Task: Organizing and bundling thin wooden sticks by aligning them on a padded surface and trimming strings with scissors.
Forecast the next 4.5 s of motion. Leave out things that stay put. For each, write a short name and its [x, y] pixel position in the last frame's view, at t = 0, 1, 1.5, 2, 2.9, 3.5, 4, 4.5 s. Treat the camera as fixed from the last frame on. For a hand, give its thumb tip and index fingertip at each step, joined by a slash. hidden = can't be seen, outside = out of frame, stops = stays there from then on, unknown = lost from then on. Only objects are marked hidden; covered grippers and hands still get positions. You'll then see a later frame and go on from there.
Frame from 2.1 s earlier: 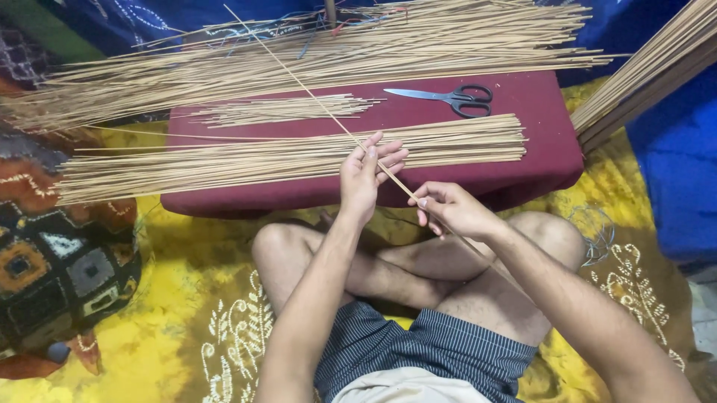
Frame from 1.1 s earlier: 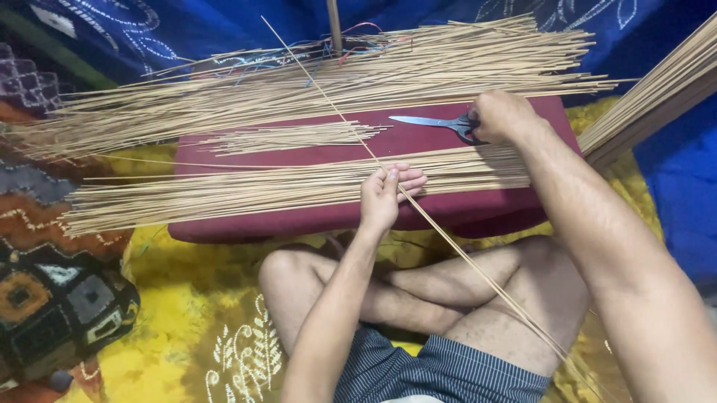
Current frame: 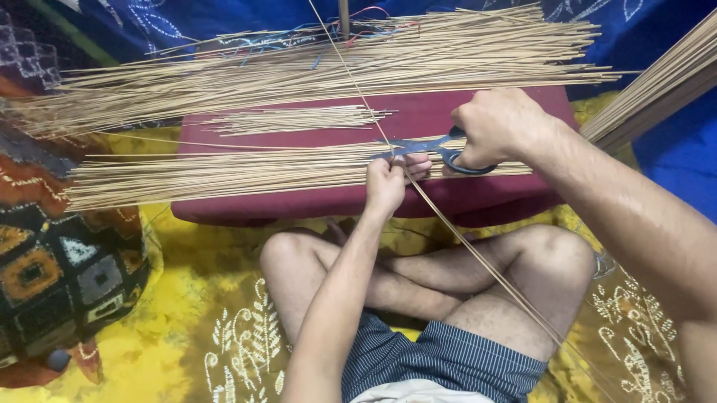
black-handled scissors: [432, 147] [426, 146] [428, 144] [451, 105] [459, 110] stops
pair of long thin wooden sticks: [439, 213] [442, 216] [481, 262] [486, 266] [494, 250] [543, 203] [496, 188] [420, 182]
left hand: [398, 157]/[411, 153] [400, 156]/[413, 152] [400, 156]/[414, 150] [403, 156]/[413, 150] [341, 153]/[351, 142] [348, 190]/[347, 203] [383, 192]/[375, 195] [395, 190]/[392, 181]
right hand: [454, 165]/[477, 138] [453, 158]/[467, 136] [456, 152]/[461, 134] [472, 119]/[481, 112] [438, 210]/[432, 223] [444, 184]/[434, 183] [438, 191]/[436, 191] [433, 184]/[433, 185]

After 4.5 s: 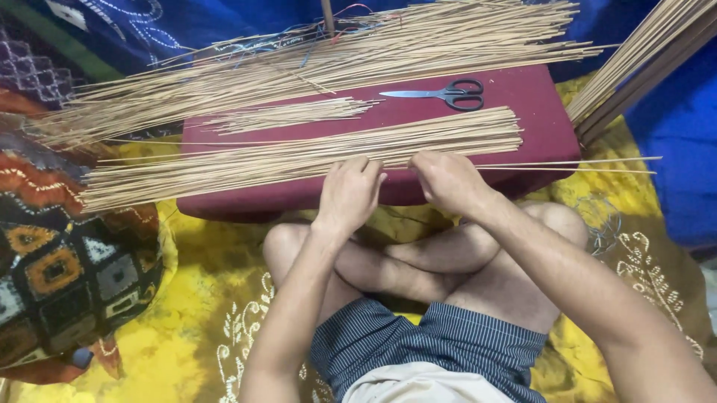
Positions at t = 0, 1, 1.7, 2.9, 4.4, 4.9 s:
pair of long thin wooden sticks: [406, 168] [292, 180] [290, 170] stops
left hand: [381, 177]/[378, 168] [355, 170]/[356, 167] [337, 157]/[335, 159] [404, 149]/[405, 150] [405, 140]/[401, 139] [399, 134]/[399, 136]
right hand: [419, 170]/[419, 171] [467, 162]/[463, 158] [513, 142]/[510, 134] [516, 135]/[521, 124] [513, 133]/[517, 124] [519, 132]/[515, 124]

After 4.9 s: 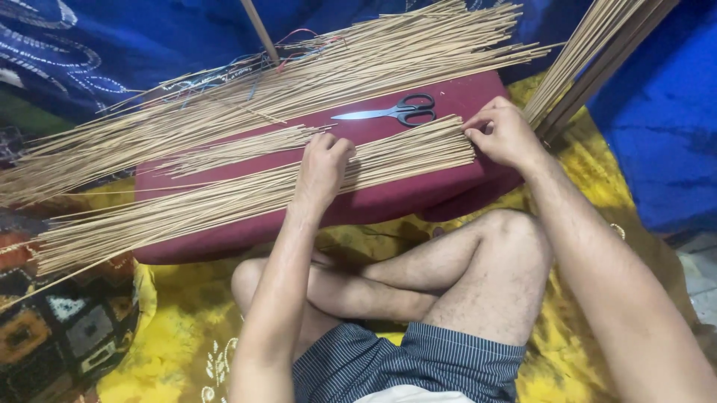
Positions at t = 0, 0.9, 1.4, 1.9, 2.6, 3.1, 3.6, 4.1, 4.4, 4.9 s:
short wooden stick offcut: [263, 114] [263, 114] [263, 114] [263, 114] [263, 114] [263, 114] [245, 121] hidden hidden hidden
left hand: [352, 152]/[352, 154] [360, 158]/[361, 158] [358, 158]/[359, 157] [355, 159]/[355, 152] [232, 180]/[225, 176] [233, 188]/[230, 181] [230, 187]/[229, 183] stops
right hand: [472, 135]/[467, 127] [482, 131]/[473, 121] [470, 133]/[470, 124] [478, 125]/[473, 121] [458, 115]/[469, 103] [285, 128]/[290, 124] [282, 125]/[282, 123] [261, 150]/[266, 132] [246, 165]/[241, 139] [244, 162]/[245, 149]

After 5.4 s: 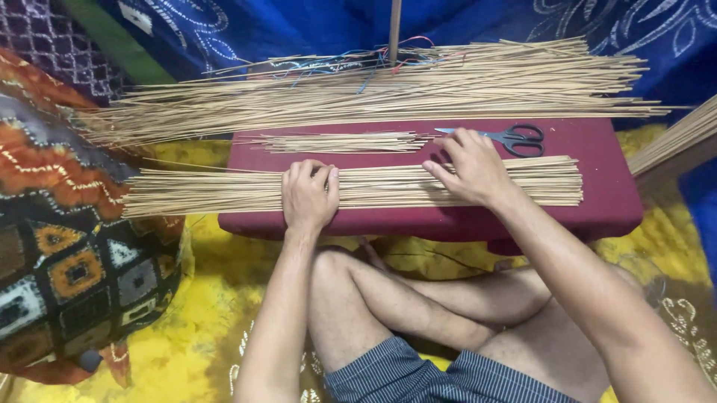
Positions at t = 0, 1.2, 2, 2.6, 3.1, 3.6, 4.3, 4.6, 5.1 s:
left hand: [334, 170]/[331, 171] [450, 203]/[450, 174] [462, 207]/[465, 179] [465, 203]/[466, 176] [461, 203]/[461, 169] [431, 173]/[427, 159] [382, 126]/[380, 124] [382, 128]/[379, 127] [378, 129]/[374, 127]
right hand: [429, 166]/[436, 143] [461, 207]/[464, 167] [473, 212]/[469, 171] [474, 208]/[477, 169] [477, 208]/[486, 164] [474, 170]/[480, 150] [434, 118]/[439, 117] [435, 113]/[438, 111] [430, 110]/[434, 110]

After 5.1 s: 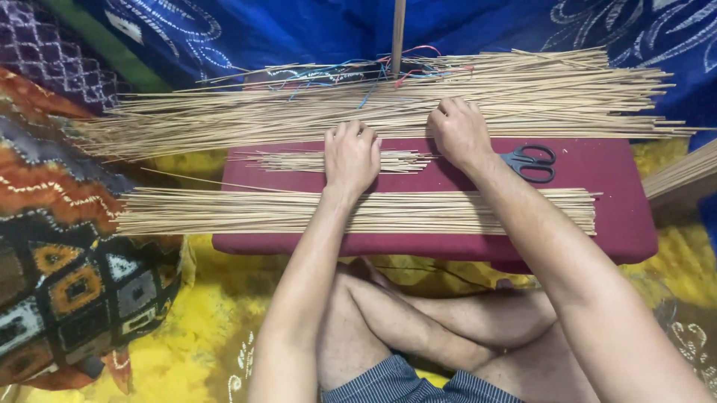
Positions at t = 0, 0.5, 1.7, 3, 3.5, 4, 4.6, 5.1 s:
pair of long thin wooden sticks: hidden [427, 137] [354, 230] [351, 204] [348, 207] [344, 231] [340, 242] [364, 252]
left hand: [377, 142]/[373, 140] [415, 151]/[411, 151] [456, 216]/[456, 213] [456, 190]/[451, 187] [447, 205]/[438, 201] [430, 223]/[422, 236] [439, 235]/[433, 248] [456, 245]/[451, 251]
right hand: [432, 122]/[435, 123] [474, 125]/[476, 127] [486, 216]/[488, 215] [587, 183]/[585, 179] [597, 191]/[602, 175] [573, 202]/[589, 188] [599, 209]/[604, 196] [487, 251]/[484, 244]

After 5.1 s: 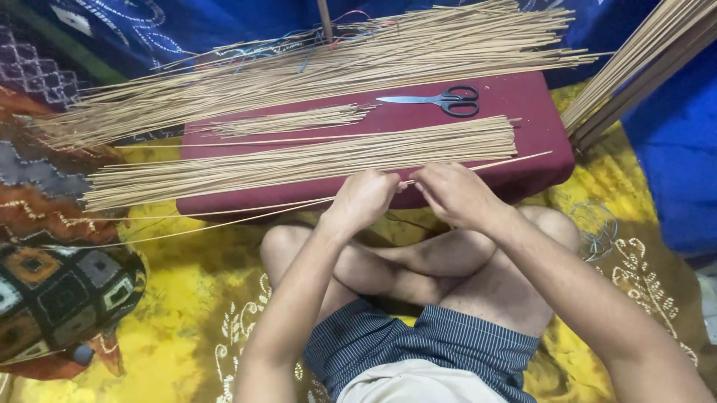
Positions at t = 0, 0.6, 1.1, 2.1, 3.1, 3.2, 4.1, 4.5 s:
pair of long thin wooden sticks: [311, 203] [311, 189] [396, 178] [458, 194] [438, 219] [399, 202] [373, 210] [378, 212]
left hand: [395, 188]/[393, 195] [367, 190]/[365, 189] [354, 190]/[354, 186] [362, 191]/[363, 191] [301, 173]/[298, 174] [317, 183]/[313, 184] [326, 175]/[335, 167] [334, 174]/[342, 167]
right hand: [420, 187]/[418, 182] [433, 182]/[433, 179] [443, 181]/[444, 182] [396, 194]/[392, 194] [393, 202]/[387, 210] [392, 197]/[383, 203] [461, 113]/[467, 109] [459, 117]/[457, 105]

